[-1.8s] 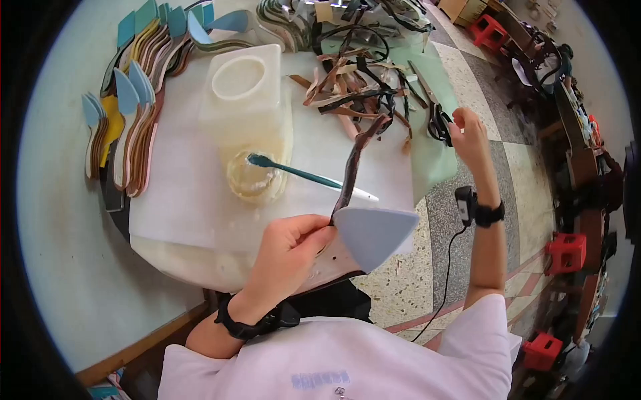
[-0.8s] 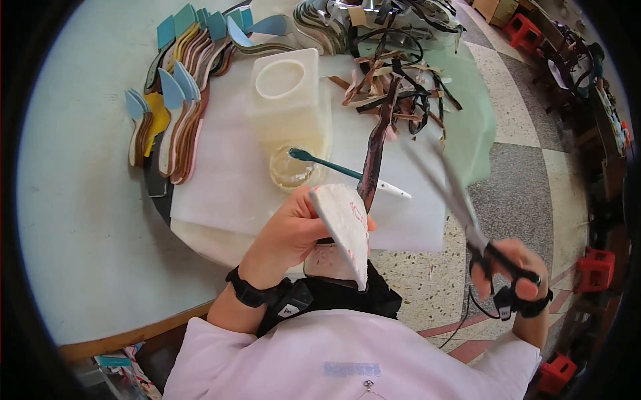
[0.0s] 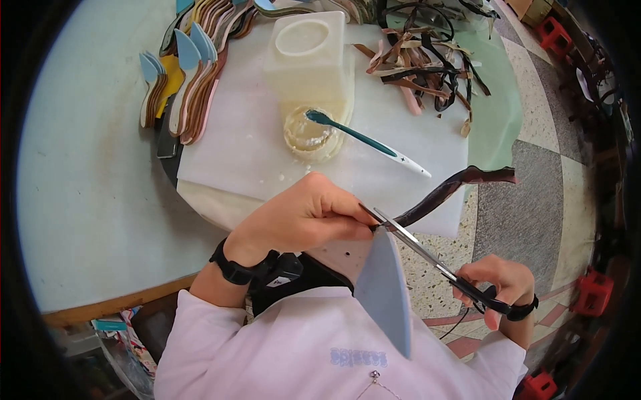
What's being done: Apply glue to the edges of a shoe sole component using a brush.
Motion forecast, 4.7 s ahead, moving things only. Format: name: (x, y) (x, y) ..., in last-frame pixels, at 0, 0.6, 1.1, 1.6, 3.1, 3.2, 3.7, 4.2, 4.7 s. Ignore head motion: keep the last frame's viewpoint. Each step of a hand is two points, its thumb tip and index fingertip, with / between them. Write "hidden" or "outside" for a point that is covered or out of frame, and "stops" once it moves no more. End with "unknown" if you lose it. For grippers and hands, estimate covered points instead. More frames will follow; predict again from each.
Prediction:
blue-toed insole with black edging: (369, 270) (325, 266) (322, 254) (318, 233) (357, 198) (356, 196) (337, 197) (326, 190) (325, 191)
black-handled scissors: (441, 267) (413, 267) (414, 259) (422, 239) (483, 97) stops
dark edging strip offcut: (449, 186) (399, 176) (397, 184) (386, 222) hidden hidden hidden hidden hidden
left hand: (360, 234)/(379, 223) (355, 246)/(374, 238) (359, 238)/(379, 230) (357, 214)/(372, 212) (306, 193)/(322, 179) (304, 190)/(319, 178) (281, 183)/(289, 176) (268, 170)/(278, 173) (267, 172)/(277, 178)
right hand: (479, 331)/(461, 295) (460, 328)/(441, 302) (467, 322)/(442, 300) (451, 309)/(451, 285) (387, 170)/(377, 173) (384, 169)/(374, 171) (330, 162)/(330, 162) (294, 148)/(299, 152) (294, 148)/(297, 153)

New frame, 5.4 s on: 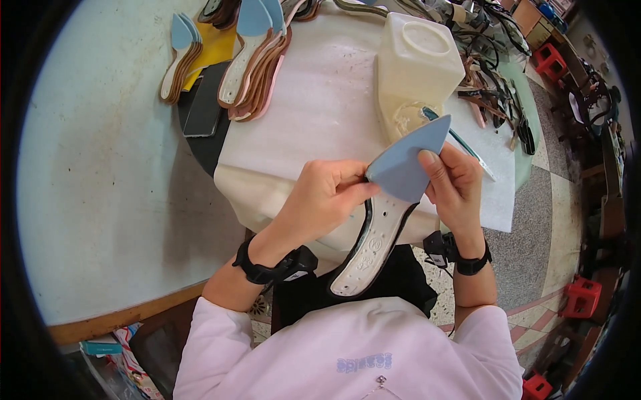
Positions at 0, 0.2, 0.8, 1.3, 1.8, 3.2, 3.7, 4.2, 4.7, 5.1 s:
blue-toed insole with black edging: (390, 203) (395, 194) (398, 192) (410, 184) (418, 173) (242, 48) stops
left hand: (373, 188)/(378, 181) (375, 172)/(382, 172) (386, 177)/(388, 173) (375, 212)/(368, 226) (358, 217)/(366, 209) (212, 89)/(210, 84) (193, 85)/(177, 68) (340, 218)/(351, 160) (455, 267)/(438, 235) (432, 254)/(430, 222)
right hand: (421, 153)/(416, 161) (422, 148)/(421, 158) (441, 145)/(430, 147) (455, 149)/(449, 146) (478, 139)/(470, 156) (516, 217)/(504, 207) (529, 268)/(521, 262) (499, 273)/(493, 272) (398, 276)/(400, 272) (381, 264)/(380, 259)

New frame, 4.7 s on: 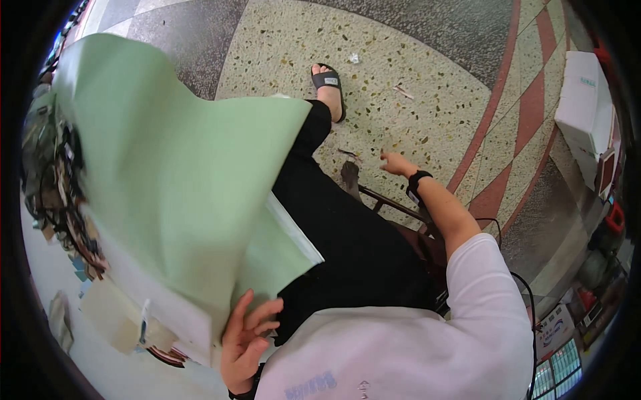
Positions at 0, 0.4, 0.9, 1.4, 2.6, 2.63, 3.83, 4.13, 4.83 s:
left hand: (268, 346)/(245, 297) (264, 315)/(236, 279) (268, 318)/(256, 294) (283, 328)/(261, 298) (192, 355)/(182, 357) (193, 355)/(183, 356) (202, 356)/(199, 354) (201, 356)/(197, 354) (192, 361)/(189, 355)
right hand: (371, 166)/(369, 157) (352, 172)/(348, 168) (353, 174)/(355, 175) (363, 152)/(367, 153) (79, 225)/(70, 206) (96, 226)/(82, 206) (65, 253)/(55, 239) (106, 249)/(94, 246) (72, 265)/(58, 237)

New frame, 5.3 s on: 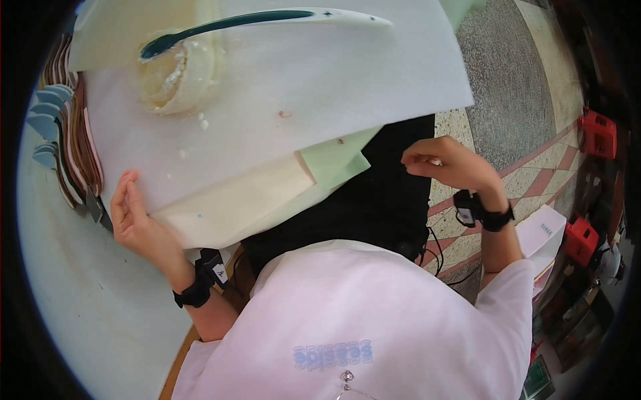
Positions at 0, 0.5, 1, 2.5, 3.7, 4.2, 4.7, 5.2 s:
left hand: (129, 186)/(131, 174) (129, 187)/(128, 175) (129, 187)/(129, 175) (141, 186)/(140, 176) (154, 190)/(153, 188) (150, 195)/(152, 192) (147, 198)/(145, 192) (148, 198)/(149, 195)
right hand: (414, 169)/(410, 163) (389, 159)/(372, 151) (405, 193)/(377, 190) (411, 133)/(416, 137) (424, 52)/(426, 50) unknown

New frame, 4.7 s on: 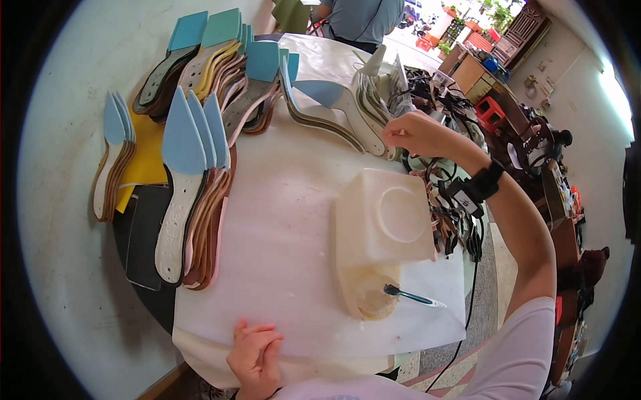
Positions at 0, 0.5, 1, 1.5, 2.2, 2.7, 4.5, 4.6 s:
blue-toed beige insole: (306, 120) (309, 119) (311, 113) (332, 100) (373, 73) (428, 211) (180, 370) (181, 370)
blue-toed cream insole: (304, 125) (304, 125) (309, 122) (327, 108) (325, 119) stops
left hand: (276, 339)/(276, 334) (275, 339)/(278, 338) (272, 339)/(276, 337) (272, 340)/(276, 337) (271, 336)/(275, 336) (267, 330)/(272, 330) outside/(212, 383) outside/(213, 382)
right hand: (394, 143)/(398, 143) (348, 139)/(343, 124) (348, 139)/(360, 141) (358, 131)/(372, 118) (399, 119)/(409, 88) (478, 243)/(501, 189) (443, 370)/(441, 367) (445, 372)/(443, 369)

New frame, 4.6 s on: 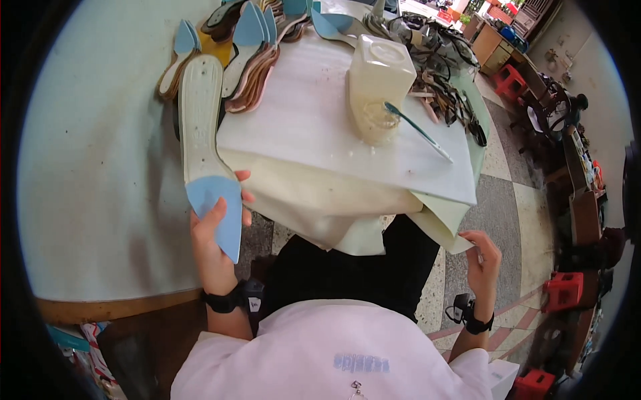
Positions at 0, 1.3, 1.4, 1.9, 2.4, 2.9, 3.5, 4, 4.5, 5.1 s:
blue-toed beige insole: (204, 160) (254, 109) (248, 112) (245, 130) (257, 129) (259, 128) (267, 123) (260, 121) (256, 114) (252, 119)
left hand: (223, 196)/(229, 175) (269, 142)/(270, 128) (264, 144)/(264, 128) (262, 161)/(260, 142) (266, 160)/(277, 151) (269, 158)/(285, 154) (270, 155)/(287, 148) (266, 151)/(269, 135) (260, 144)/(259, 129) (256, 148)/(254, 132)
right hand: (468, 248)/(465, 239) (445, 237)/(445, 234) (446, 236)/(445, 233) (449, 229)/(448, 228) (453, 239)/(450, 238) (465, 239)/(460, 237) (490, 211)/(496, 205) (490, 131)/(492, 118) (548, 119)/(542, 96) (567, 94)/(572, 68)

